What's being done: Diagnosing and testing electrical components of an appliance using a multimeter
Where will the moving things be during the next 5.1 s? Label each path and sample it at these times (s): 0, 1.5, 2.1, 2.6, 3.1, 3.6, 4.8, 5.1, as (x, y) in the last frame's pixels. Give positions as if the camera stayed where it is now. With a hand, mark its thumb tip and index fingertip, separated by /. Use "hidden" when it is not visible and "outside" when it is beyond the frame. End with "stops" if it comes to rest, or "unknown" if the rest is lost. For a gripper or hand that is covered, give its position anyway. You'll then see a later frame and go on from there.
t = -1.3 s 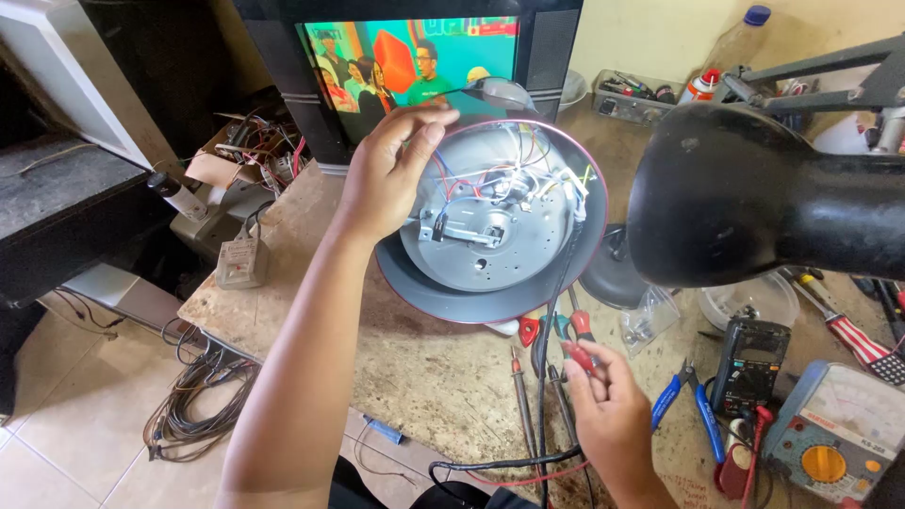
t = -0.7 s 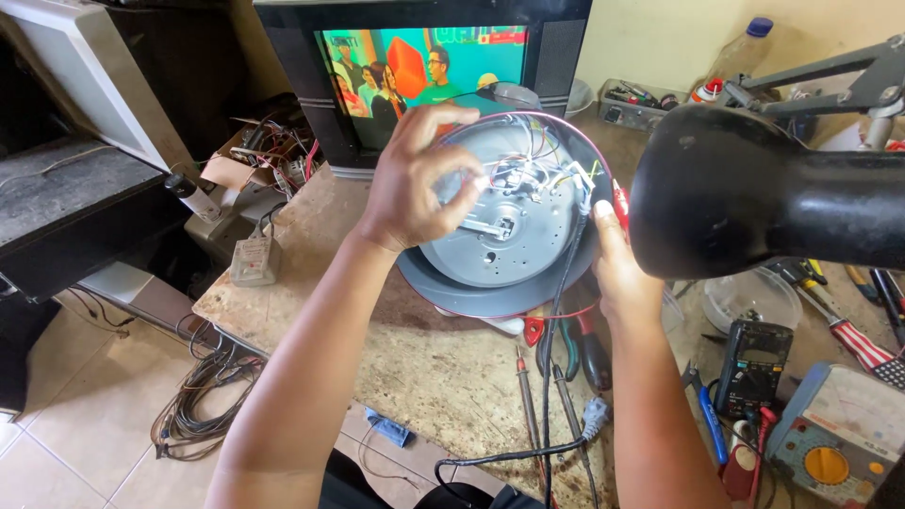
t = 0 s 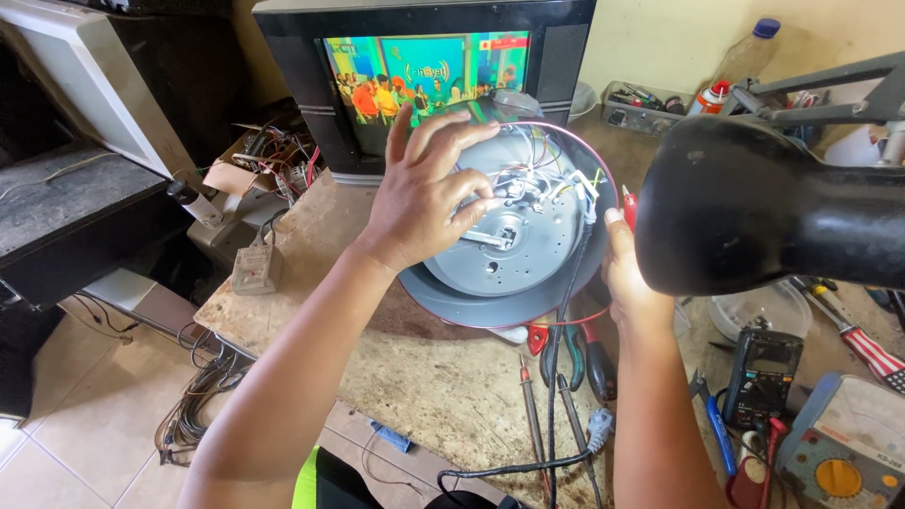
red alligator clip wire: (629, 209) (605, 227) (626, 221) (629, 216) (623, 216) stops
left hand: (491, 194)/(481, 195) (470, 175)/(455, 114) (463, 174)/(448, 114) (457, 177)/(443, 118) (454, 182)/(440, 123) (460, 200)/(443, 133) (458, 201)/(441, 135) (456, 193)/(443, 128)
right hand: (606, 200)/(609, 207) (571, 224)/(581, 220) (587, 223)/(596, 218) (614, 212)/(619, 202) (609, 215)/(614, 205) (611, 229)/(607, 223) (610, 230)/(612, 220) (604, 224)/(609, 218)

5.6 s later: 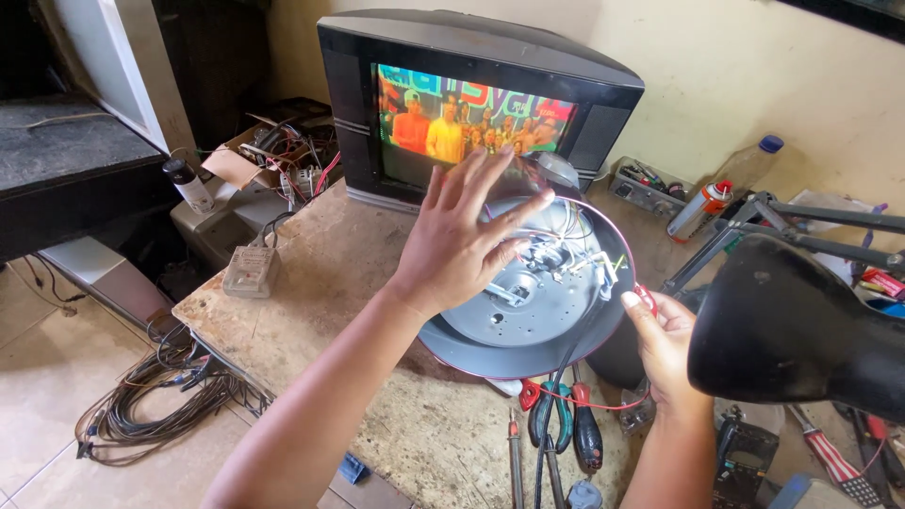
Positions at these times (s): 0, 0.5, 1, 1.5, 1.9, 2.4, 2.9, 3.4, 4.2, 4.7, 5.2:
left hand: (524, 237)/(549, 198) (535, 239)/(514, 203) (503, 220)/(505, 203) (478, 199)/(495, 190) (479, 198)/(481, 176) (477, 202)/(489, 185) (478, 206)/(495, 197) (481, 205)/(495, 200) (474, 203)/(491, 190) stops
right hand: (621, 290)/(624, 285) (620, 289)/(625, 285) (625, 287)/(629, 281) (622, 285)/(628, 280) (619, 285)/(626, 280) (621, 288)/(630, 284) (618, 285)/(639, 285) (620, 291)/(645, 293) (618, 287)/(627, 284) (622, 287)/(633, 282) (622, 285)/(634, 285)

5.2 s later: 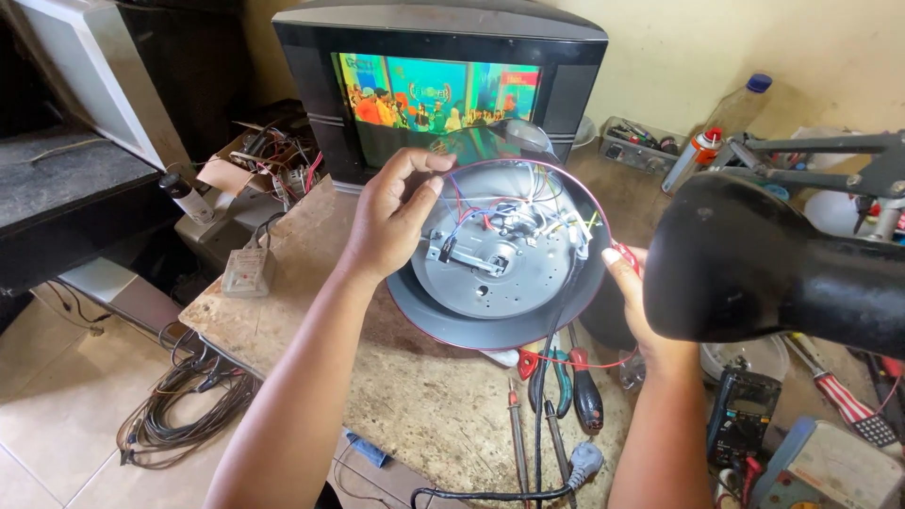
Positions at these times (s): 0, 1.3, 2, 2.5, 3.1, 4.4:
red alligator clip wire: (626, 256) (627, 256) (627, 256) (627, 256) (629, 256) (629, 331)
left hand: (435, 181)/(448, 164) (434, 179)/(449, 167) (434, 181)/(449, 170) (438, 174)/(451, 159) (437, 176)/(450, 160) (417, 235)/(398, 188)
right hand: (604, 245)/(618, 243) (602, 250)/(618, 245) (601, 251)/(612, 247) (605, 251)/(614, 246) (604, 248)/(606, 243) (638, 332)/(613, 309)

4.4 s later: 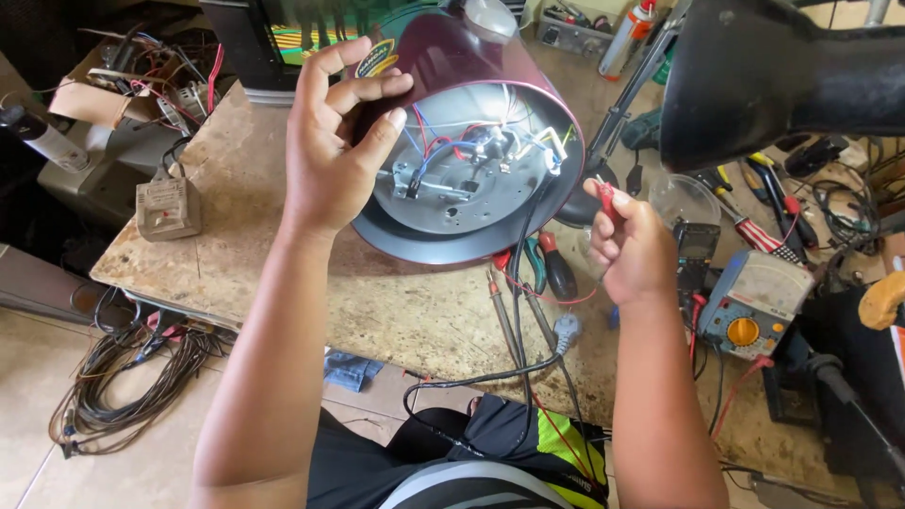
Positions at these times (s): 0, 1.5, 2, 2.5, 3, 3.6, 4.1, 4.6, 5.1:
maroon rice cooker with open base: (467, 141) (477, 198) stops
red alligator clip wire: (607, 199) (512, 384) (518, 398) (521, 369) (572, 351) (600, 368) (455, 322) (355, 245) (375, 266)
black digital multimeter: (694, 254) (694, 254) (694, 254) (694, 254) (694, 254) (694, 254) (693, 265) (683, 254) (710, 240)
left hand: (397, 112)/(367, 49) (499, 334)/(506, 320) (511, 355)/(518, 342) (501, 343)/(506, 325) (531, 394)/(534, 360) (479, 339)/(487, 339) (285, 307)/(295, 303) (298, 250)/(290, 236) (324, 256)/(309, 238)
right hand: (616, 198)/(588, 183) (507, 376)/(520, 343) (509, 382)/(507, 367) (518, 347)/(512, 333) (563, 322)/(547, 316) (598, 303)/(588, 304) (687, 273)/(727, 245) (665, 248)/(723, 208) (715, 221)/(750, 195)

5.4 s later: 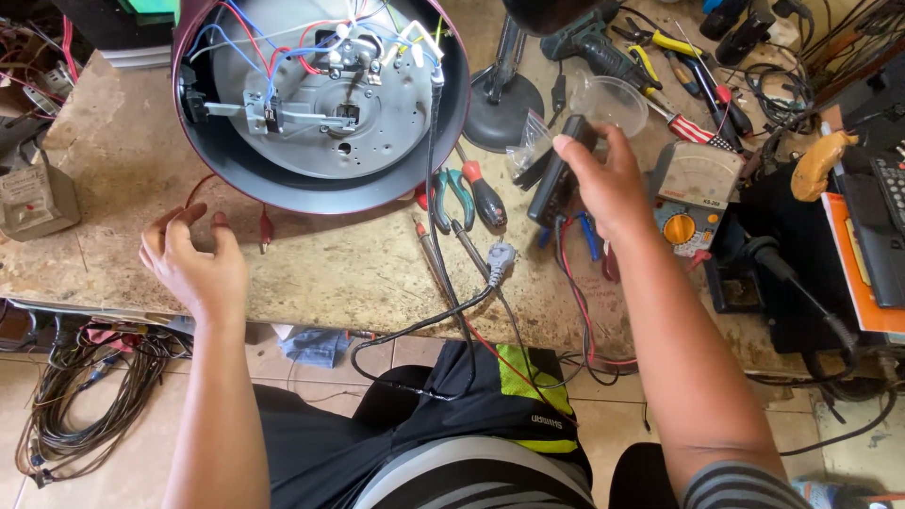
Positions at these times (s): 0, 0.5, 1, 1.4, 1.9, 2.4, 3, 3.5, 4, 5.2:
black digital multimeter: (561, 171) (582, 154) (577, 185) (554, 208) (560, 181) (553, 216) stops
red and black test leads with probes: (580, 304) (570, 296) (463, 318) (390, 381) (352, 371) (352, 384) (361, 370) (366, 367) (451, 356) (449, 419)
left hand: (212, 224)/(200, 211) (543, 239)/(558, 254) (479, 335)/(478, 305) (398, 398)/(409, 381) (356, 370)/(381, 357) (353, 379)/(381, 371) (364, 368)/(391, 358) (367, 364)/(395, 359) (435, 331)/(469, 320) unknown
right hand: (560, 143)/(576, 139) (596, 123)/(611, 99) (593, 156)/(600, 155) (549, 181)/(572, 171) (546, 157)/(587, 130) (566, 212)/(584, 195) (564, 230)/(547, 226) (553, 226)/(548, 221) (508, 433)/(498, 441) (571, 333)/(607, 337)

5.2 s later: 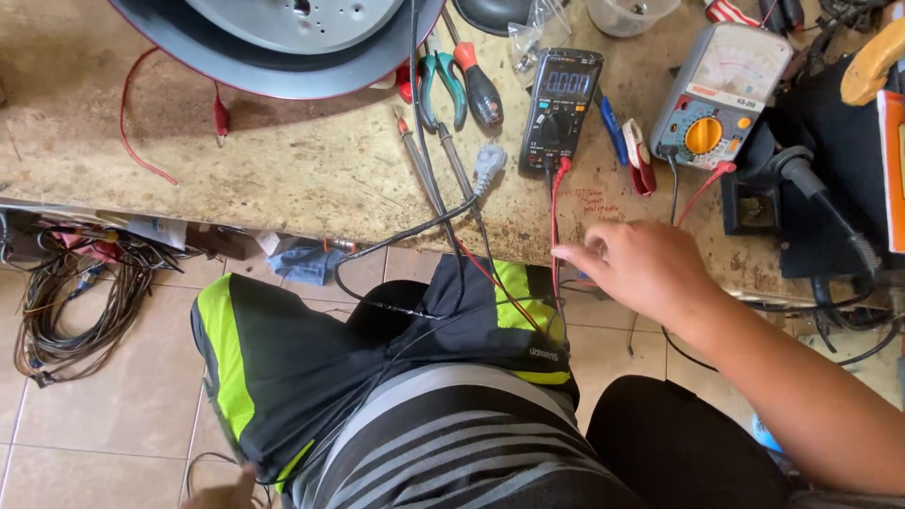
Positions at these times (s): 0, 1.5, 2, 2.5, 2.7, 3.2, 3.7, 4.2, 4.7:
black digital multimeter: (560, 113) hidden hidden (590, 96) (588, 107) (564, 112) (559, 85) (507, 55) (507, 55)
red and black test leads with probes: (424, 335) (279, 472) (324, 395) (338, 373) (318, 376) (304, 398) (404, 345) (189, 388) (256, 319)

